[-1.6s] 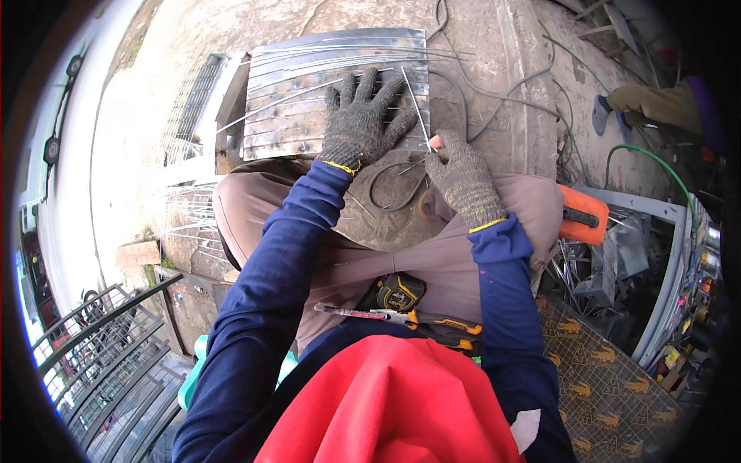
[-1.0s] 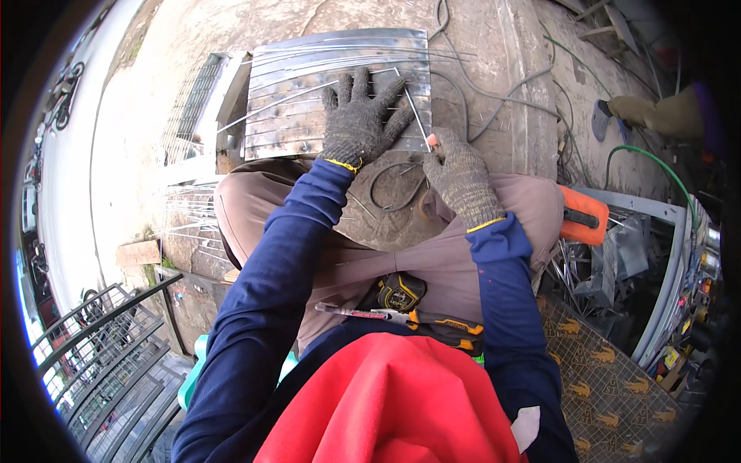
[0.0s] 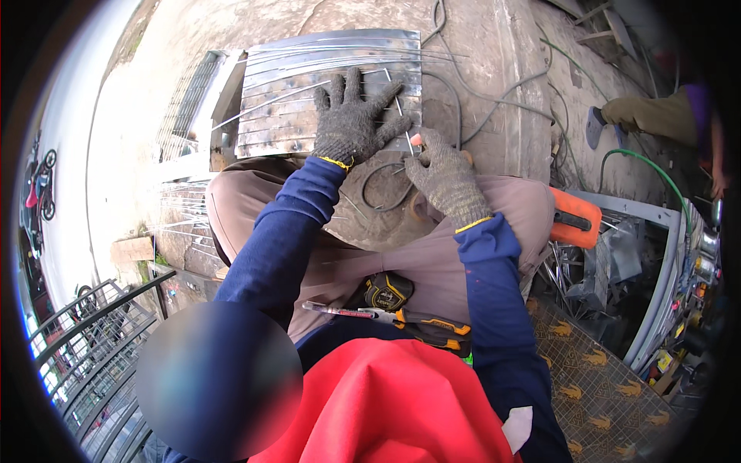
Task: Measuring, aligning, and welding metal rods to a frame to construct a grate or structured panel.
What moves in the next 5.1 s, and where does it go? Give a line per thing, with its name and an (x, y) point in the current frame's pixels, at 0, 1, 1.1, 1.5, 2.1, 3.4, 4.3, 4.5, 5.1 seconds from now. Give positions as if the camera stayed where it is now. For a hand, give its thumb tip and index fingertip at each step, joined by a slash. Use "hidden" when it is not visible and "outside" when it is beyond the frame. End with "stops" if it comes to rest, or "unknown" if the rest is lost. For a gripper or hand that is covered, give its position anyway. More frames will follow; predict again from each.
short metal rod: (401, 112) (402, 120) (401, 120) (401, 119) (401, 120) (398, 131) stops
welding electrode holder with electrode: hidden hidden hidden hidden hidden hidden (541, 344) (571, 318) (565, 240)
right hand: (411, 160)/(421, 142) (417, 182)/(424, 166) (417, 181)/(423, 166) (417, 182)/(422, 167) (415, 183)/(421, 167) (537, 323)/(534, 325) (538, 330)/(538, 332) (562, 314)/(572, 306) (573, 257)/(554, 241)

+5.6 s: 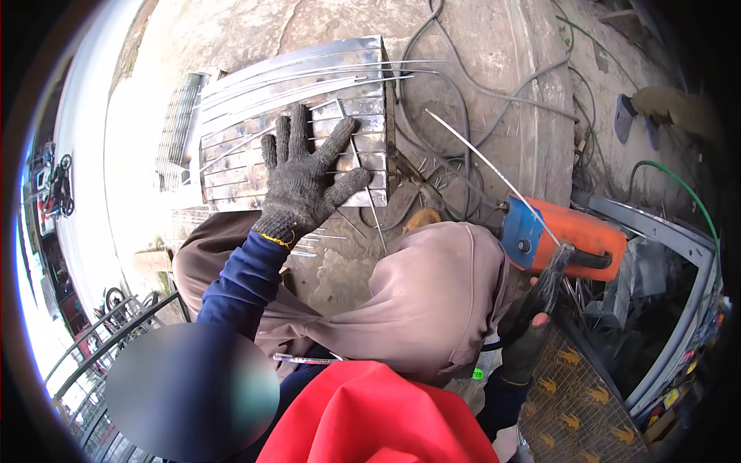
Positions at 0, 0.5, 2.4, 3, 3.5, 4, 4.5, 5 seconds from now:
welding electrode holder with electrode: (550, 279) (559, 282) (561, 259) (551, 259) (550, 242) (545, 221) stops
right hand: (542, 315)/(539, 282) (559, 318)/(547, 282) (562, 298)/(546, 263) (531, 297)/(531, 271) (527, 279)/(543, 244) (522, 267)/(544, 237) (521, 265)/(540, 233) (530, 265)/(538, 233)

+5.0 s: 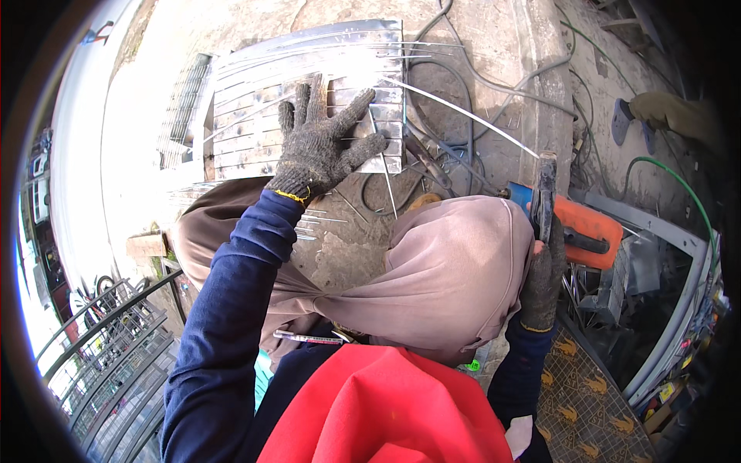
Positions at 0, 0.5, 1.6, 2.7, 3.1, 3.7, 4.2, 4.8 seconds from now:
short metal rod: (379, 144) (379, 144) (379, 144) (379, 144) (379, 144) (394, 131) (371, 152) (402, 128)
long metal rod: (276, 101) (276, 101) (276, 101) (276, 101) (276, 101) (283, 96) (244, 113) (288, 118)
welding electrode holder with electrode: (544, 199) (546, 199) (546, 200) (587, 295) hidden hidden hidden hidden
right hand: (535, 238)/(541, 211) (526, 242)/(546, 212) (528, 241)/(545, 210) (578, 328)/(580, 282) (525, 351)/(517, 346) (519, 343)/(509, 341) stops

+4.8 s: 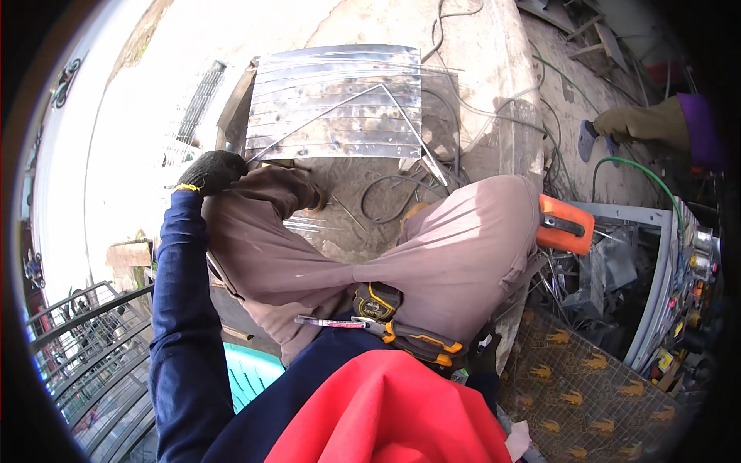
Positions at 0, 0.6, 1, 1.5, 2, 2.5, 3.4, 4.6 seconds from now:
short metal rod: (416, 131) (440, 41) (487, 38) (513, 72) (493, 47) (481, 50) (454, 44) (443, 45)
long metal rod: (313, 119) (307, 72) (348, 97) (400, 133) (381, 109) (383, 111) (362, 112) (357, 111)
left hand: (236, 177)/(241, 171) (232, 181)/(234, 169) (263, 227)/(272, 212) (293, 247)/(307, 232) (320, 235)/(328, 225) (353, 203)/(358, 196) (352, 196)/(357, 184) (352, 196)/(356, 174)
right hand: (516, 330)/(505, 326) (554, 159)/(559, 143) (511, 71)/(549, 53) (535, 89)/(543, 75) (538, 81)/(545, 77) (546, 82)/(552, 79) (529, 73)/(537, 70) (514, 78)/(518, 68)

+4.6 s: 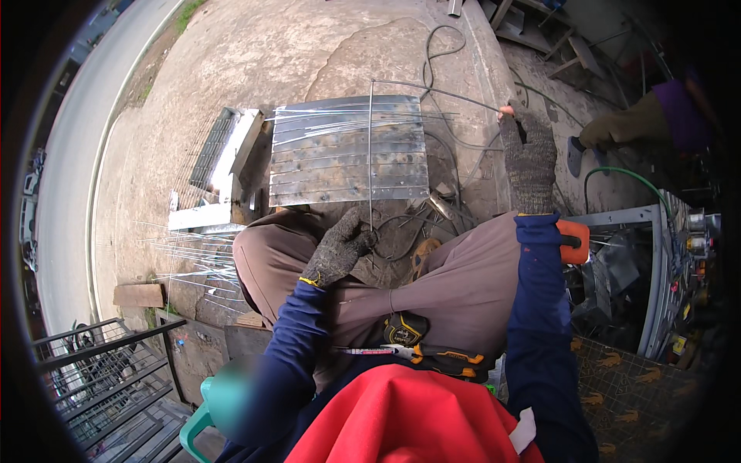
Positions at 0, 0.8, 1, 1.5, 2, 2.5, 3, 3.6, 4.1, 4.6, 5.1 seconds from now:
short metal rod: (439, 91) (446, 91) (455, 92) (454, 95) (455, 96) (458, 98) (448, 95) (254, 95) (278, 133) (282, 139) (279, 148)
long metal rod: (370, 159) (375, 160) (378, 159) (376, 171) (377, 170) (377, 170) (372, 172) (322, 191) (344, 203) (352, 203) (354, 203)
left hand: (372, 236)/(374, 216) (373, 235)/(376, 215) (373, 236)/(375, 219) (369, 235)/(373, 214) (369, 234)/(372, 219) (371, 236)/(375, 222) (369, 234)/(373, 222) (373, 212)/(365, 197) (379, 211)/(379, 211) (379, 206)/(390, 213) (383, 209)/(392, 216)
right hand: (503, 118)/(506, 109) (509, 116)/(511, 104) (523, 119)/(525, 104) (518, 123)/(517, 112) (514, 126)/(513, 113) (511, 128)/(516, 112) (512, 120)/(510, 108) (489, 138)/(487, 125) (486, 143)/(484, 132) (471, 140)/(472, 129) (428, 128)/(426, 117)

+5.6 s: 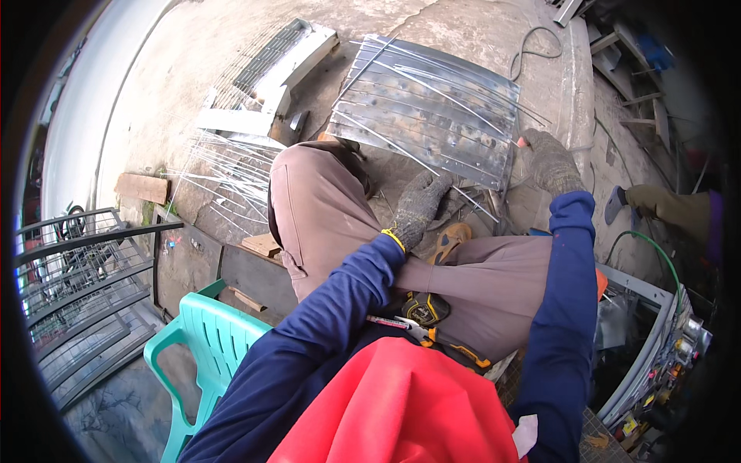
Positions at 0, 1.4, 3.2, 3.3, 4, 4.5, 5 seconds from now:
short metal rod: (360, 72) (339, 76) (334, 76) (335, 77) (336, 83) (346, 85) (345, 84)
long metal rod: (417, 160) (403, 156) (404, 145) (411, 146) (408, 144) (419, 147) (424, 145)
long metal rod: (447, 97) (427, 101) stops
short metal rod: hidden (487, 94) (543, 130) (542, 128) (497, 142) (507, 123) (509, 117)
left hand: (449, 180)/(448, 189) (429, 171)/(436, 176) (449, 159)/(442, 148) (450, 162)/(445, 151) (448, 175)/(449, 167) (449, 177)/(452, 167) (436, 154)/(435, 150)
right hand: (524, 146)/(525, 141) (494, 105)/(499, 100) (540, 191)/(542, 187) (540, 188)/(542, 184) (499, 196)/(504, 191) (500, 166)/(499, 166) (508, 157)/(509, 155)

